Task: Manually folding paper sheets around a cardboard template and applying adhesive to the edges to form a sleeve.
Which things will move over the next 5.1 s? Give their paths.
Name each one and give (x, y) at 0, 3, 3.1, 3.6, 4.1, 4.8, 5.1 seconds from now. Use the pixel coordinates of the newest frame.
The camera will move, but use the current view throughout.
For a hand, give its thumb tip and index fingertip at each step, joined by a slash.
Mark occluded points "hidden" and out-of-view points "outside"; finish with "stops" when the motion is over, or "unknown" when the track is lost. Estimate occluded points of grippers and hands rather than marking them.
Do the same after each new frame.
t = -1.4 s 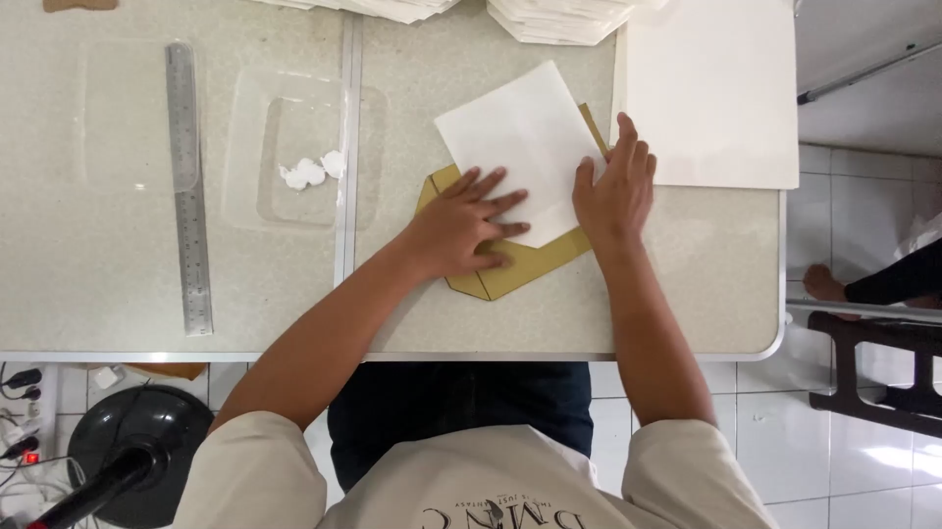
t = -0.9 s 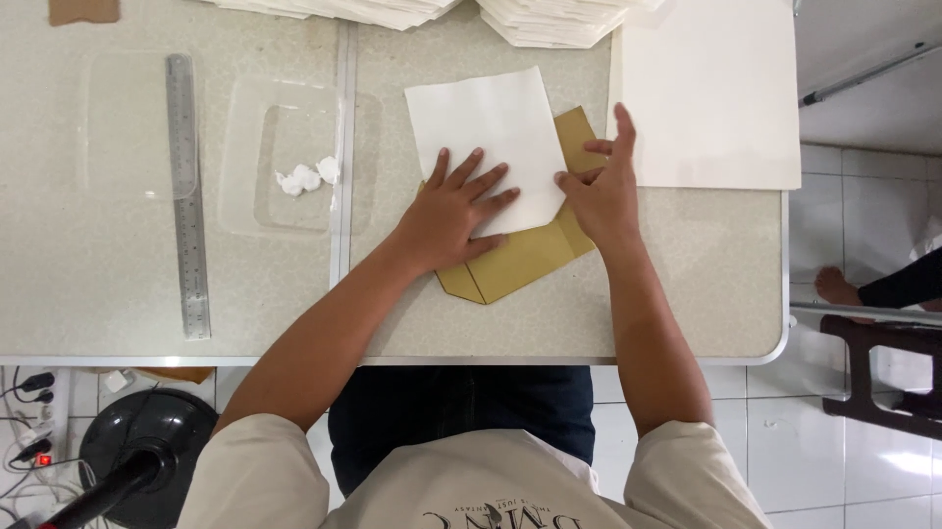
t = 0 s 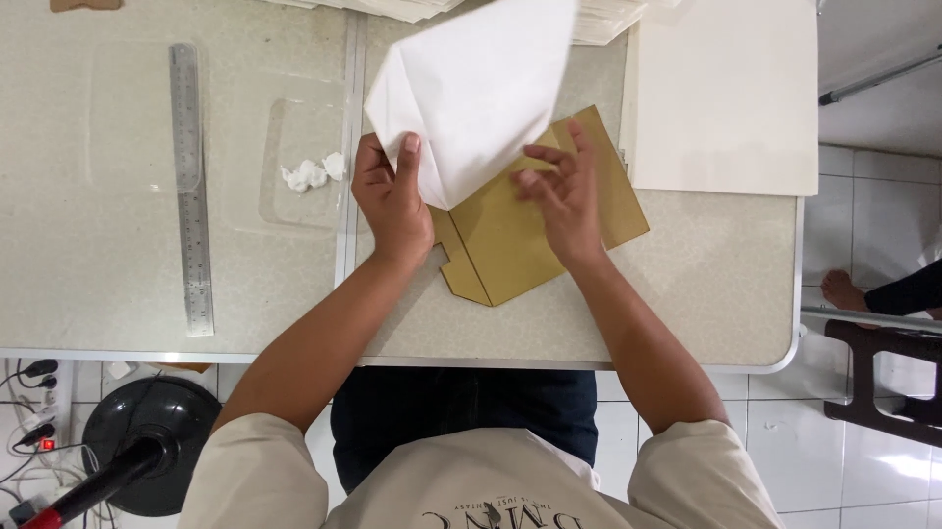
left hand: (407, 140)/(406, 144) (492, 177)/(477, 198) (490, 177)/(482, 192) (490, 193)/(487, 142) stops

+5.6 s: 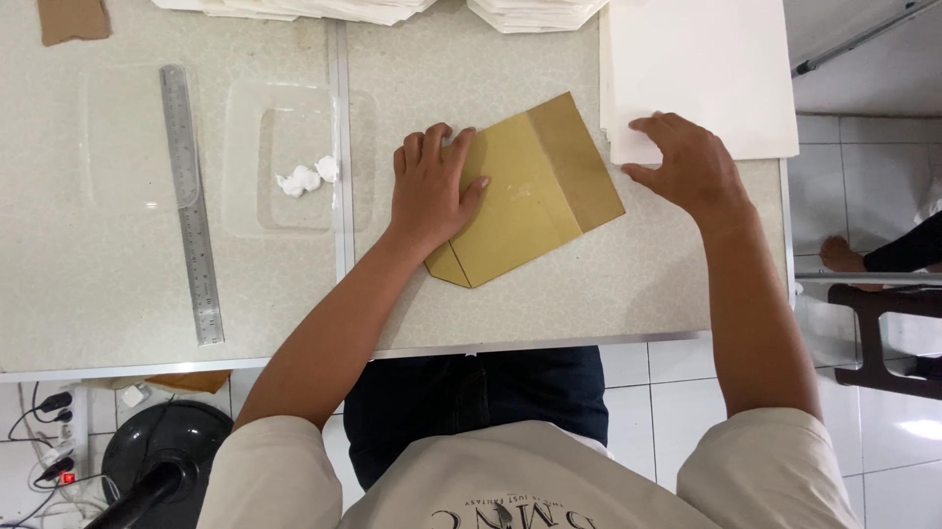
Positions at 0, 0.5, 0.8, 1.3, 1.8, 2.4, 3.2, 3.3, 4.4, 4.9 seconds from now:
white paper sheet: (701, 71) (701, 71) (701, 71) (701, 71) (702, 77) (679, 93) (589, 314) (609, 328) (539, 157) (530, 136)
left hand: (479, 179)/(470, 137) (480, 179)/(471, 137) (480, 179)/(471, 136) (480, 179)/(471, 138) (480, 179)/(471, 137) (480, 178)/(468, 130) (508, 247)/(506, 227) (506, 252)/(496, 240) (421, 128)/(412, 104) (395, 122)/(388, 85)
right hand: (630, 169)/(636, 124) (639, 166)/(635, 137) (640, 160)/(637, 133) (636, 153)/(631, 134) (643, 153)/(640, 131) (640, 134)/(669, 88) (593, 215)/(601, 96) (622, 210)/(632, 75) (699, 102)/(725, 53) (692, 104)/(722, 53)

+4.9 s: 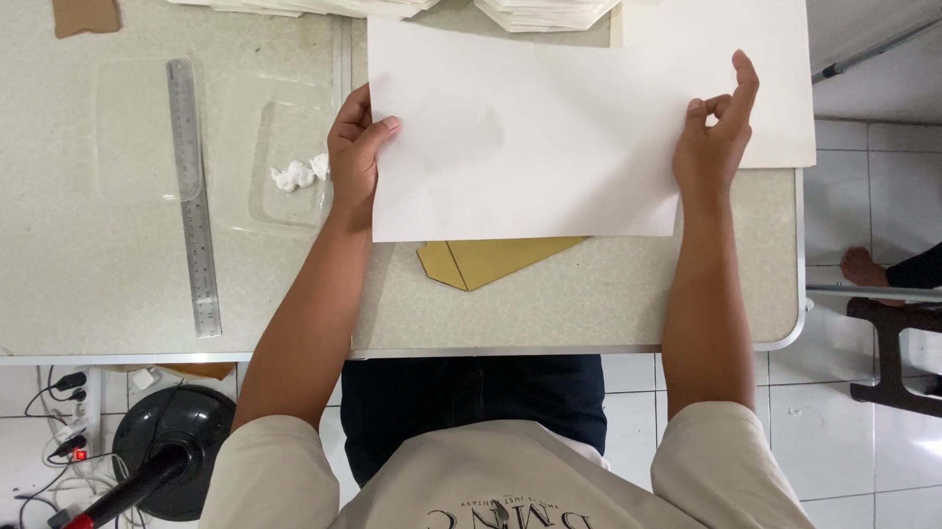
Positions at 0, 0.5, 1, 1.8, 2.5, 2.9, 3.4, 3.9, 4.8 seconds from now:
tan cardboard template: (486, 256) (486, 256) (499, 227) (448, 135) (403, 75) (490, 124) (496, 136) (485, 119) (482, 132)
white paper sheet: (530, 140) (575, 134) (639, 127) (631, 109) (516, 166) (493, 168) (486, 164) (490, 174) (487, 180)
left hand: (394, 122)/(389, 83) (407, 141)/(415, 96) (472, 180)/(428, 138) (397, 119)/(381, 161) (301, 110)/(306, 101) (409, 159)/(422, 126) (424, 179)/(423, 139) (409, 153)/(408, 151) (412, 178)/(409, 142)
right hand: (704, 110)/(737, 57) (753, 103)/(790, 51) (815, 118)/(864, 66) (799, 116)/(844, 65) (674, 106)/(692, 60) (651, 131)/(660, 76) (640, 137)/(653, 84) (637, 144)/(642, 91) (642, 160)/(643, 106)

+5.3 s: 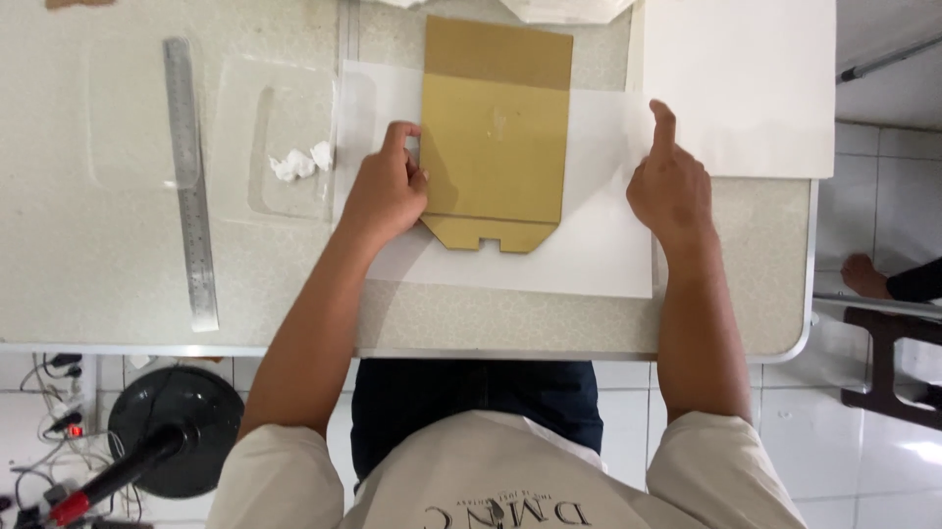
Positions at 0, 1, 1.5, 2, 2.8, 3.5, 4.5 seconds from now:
left hand: (419, 179)/(417, 140) (418, 170)/(415, 140) (421, 167)/(431, 125) (419, 164)/(432, 124) (432, 151)/(428, 108) (435, 151)/(427, 107) (450, 180)/(435, 126)
right hand: (657, 168)/(657, 112) (657, 170)/(657, 116) (661, 167)/(660, 117) (637, 128)/(641, 136) (607, 157)/(618, 163) (587, 169)/(602, 165) (603, 151)/(617, 156)

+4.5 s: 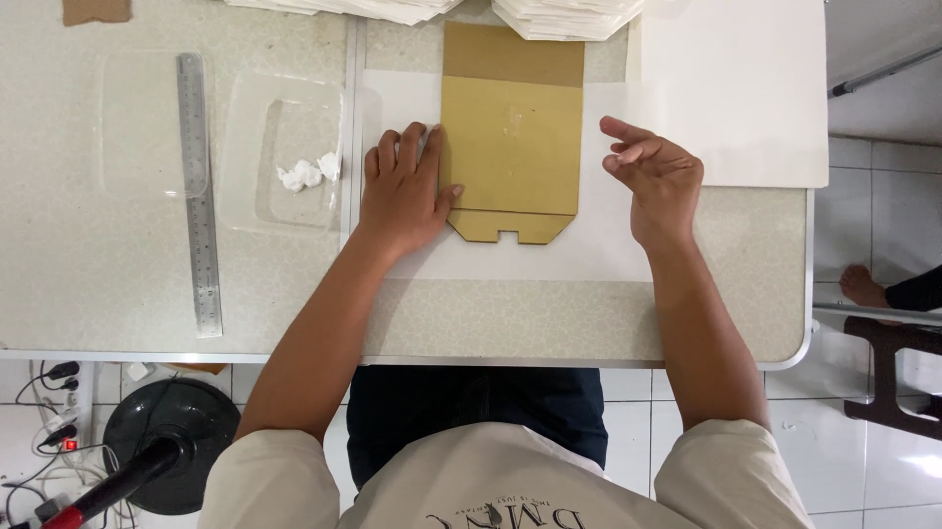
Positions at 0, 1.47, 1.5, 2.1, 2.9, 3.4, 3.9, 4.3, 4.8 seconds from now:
tan cardboard template: (512, 134) (510, 156) (510, 159) (504, 155) (505, 163) (505, 172) stops
white paper sheet: (508, 176) (511, 201) (511, 204) (507, 203) (510, 210) (507, 218) stops
left hand: (454, 187)/(439, 136) (471, 228)/(436, 158) (470, 230)/(436, 160) (454, 200)/(430, 143) (453, 173)/(422, 112) stops
right hand: (604, 158)/(617, 163) (609, 146)/(621, 149) (601, 152)/(615, 146) (577, 167)/(588, 120) (592, 166)/(602, 98) (584, 171)/(590, 106) (586, 166)/(598, 105) (588, 170)/(593, 112) (587, 172)/(593, 112)

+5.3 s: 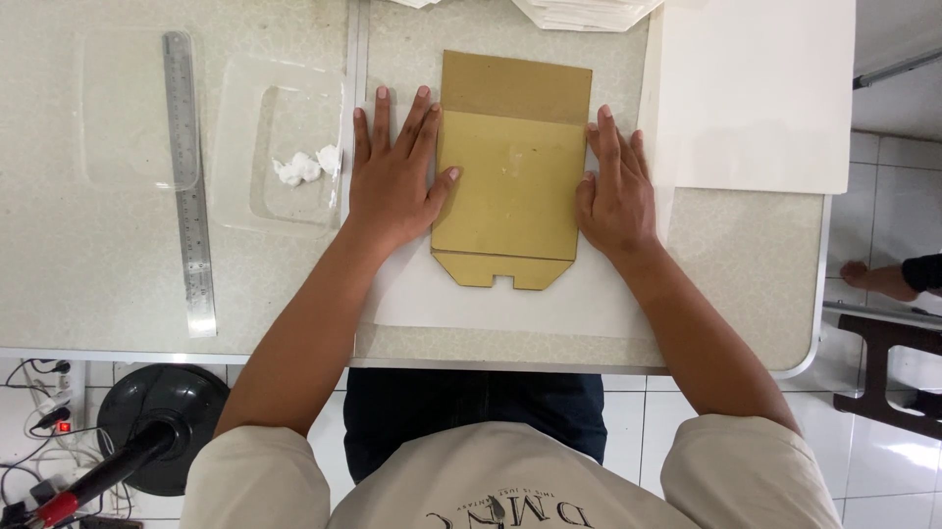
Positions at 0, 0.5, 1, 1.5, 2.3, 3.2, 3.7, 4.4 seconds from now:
left hand: (455, 167)/(434, 106) (455, 167)/(435, 105) (456, 167)/(434, 106) (455, 166)/(434, 105) (498, 224)/(489, 143) stops
right hand: (598, 175)/(607, 114) (598, 176)/(608, 115) (599, 177)/(614, 114) (597, 175)/(610, 115) (598, 171)/(606, 112) (658, 176)/(663, 189) (647, 191)/(642, 211) (653, 197)/(640, 205)

